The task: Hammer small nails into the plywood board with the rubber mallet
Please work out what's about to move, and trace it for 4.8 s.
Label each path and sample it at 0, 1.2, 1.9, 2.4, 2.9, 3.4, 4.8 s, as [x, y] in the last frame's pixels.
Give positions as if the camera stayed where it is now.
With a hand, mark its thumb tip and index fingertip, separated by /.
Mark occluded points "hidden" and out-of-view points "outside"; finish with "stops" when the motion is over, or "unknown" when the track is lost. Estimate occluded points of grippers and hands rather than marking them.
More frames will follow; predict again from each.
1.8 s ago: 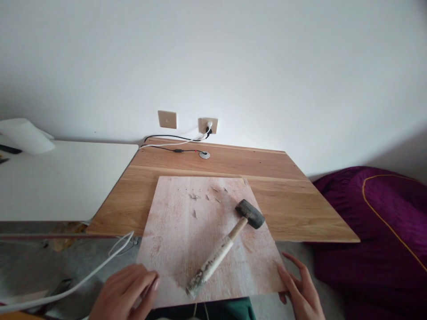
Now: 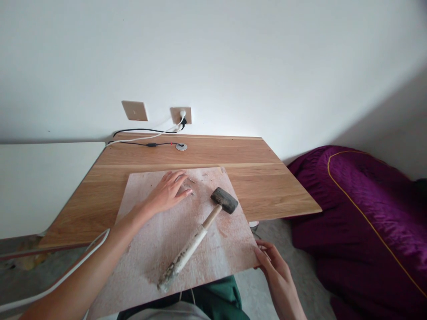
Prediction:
rubber mallet with pale wooden handle: [204, 228] [204, 228] [204, 230] [204, 229] [206, 229] [206, 232] [228, 230]
left hand: [190, 191]/[190, 179] [190, 193]/[192, 181] [187, 195]/[192, 185] [192, 202]/[193, 195] [201, 178]/[207, 174] [204, 177]/[212, 176] [210, 178]/[213, 179]
right hand: [255, 246]/[252, 245] [264, 228]/[263, 224] [202, 212]/[206, 224] [204, 214]/[207, 222] [205, 215]/[207, 222] [208, 217]/[208, 222] [220, 213]/[229, 219]

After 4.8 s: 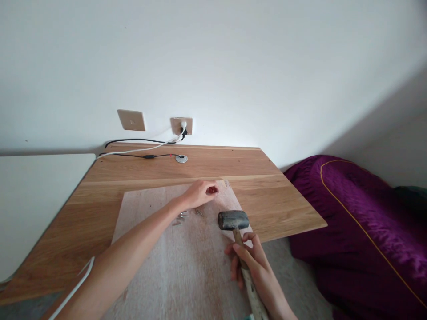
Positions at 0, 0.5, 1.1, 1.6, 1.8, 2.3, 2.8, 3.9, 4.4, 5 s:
rubber mallet with pale wooden handle: [243, 258] [249, 256] [252, 231] [249, 231] [250, 231] [252, 221] [255, 229] [251, 227] [251, 227] [257, 215]
left hand: [215, 194]/[219, 195] [216, 196]/[222, 193] [213, 195]/[221, 188] [213, 196]/[222, 187] [214, 196]/[221, 186] [214, 196]/[222, 186] [214, 196]/[221, 185] [214, 195]/[223, 187] stops
right hand: [234, 239]/[242, 243] [239, 231]/[228, 239] [234, 206]/[235, 212] [231, 207]/[233, 212] [232, 206]/[233, 211] [232, 196]/[233, 202] [234, 203]/[234, 209] [229, 204]/[226, 206] [230, 202]/[229, 207] [233, 192]/[235, 198]

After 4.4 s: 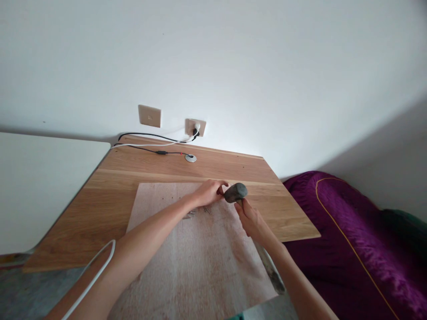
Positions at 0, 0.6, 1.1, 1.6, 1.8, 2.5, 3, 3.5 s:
rubber mallet with pale wooden handle: [254, 229] [262, 218] [258, 228] [257, 225] [256, 225] [255, 228] [257, 227] [253, 228]
right hand: [237, 204]/[235, 208] [243, 194]/[243, 200] [242, 202]/[243, 208] [240, 199]/[240, 205] [239, 200]/[239, 205] [239, 201]/[239, 207] [240, 201]/[241, 207] [237, 202]/[237, 207]

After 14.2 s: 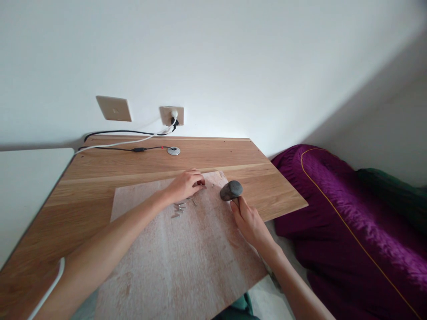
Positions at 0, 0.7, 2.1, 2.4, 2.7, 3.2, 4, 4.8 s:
rubber mallet with pale wooden handle: hidden hidden [235, 211] [234, 215] [236, 215] [236, 215] [237, 215] [239, 225]

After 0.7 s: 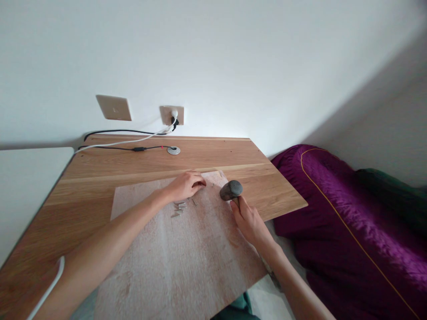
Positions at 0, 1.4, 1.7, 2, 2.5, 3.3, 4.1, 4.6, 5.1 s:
rubber mallet with pale wooden handle: hidden [235, 211] [233, 214] [235, 215] [236, 215] [236, 214] [238, 225] stops
left hand: [203, 186]/[205, 188] [201, 188]/[202, 187] [202, 190]/[203, 185] [201, 185]/[202, 188] [204, 193]/[204, 182] [200, 185]/[202, 188] [203, 190]/[201, 189] [194, 202]/[196, 205] [189, 182]/[194, 186]

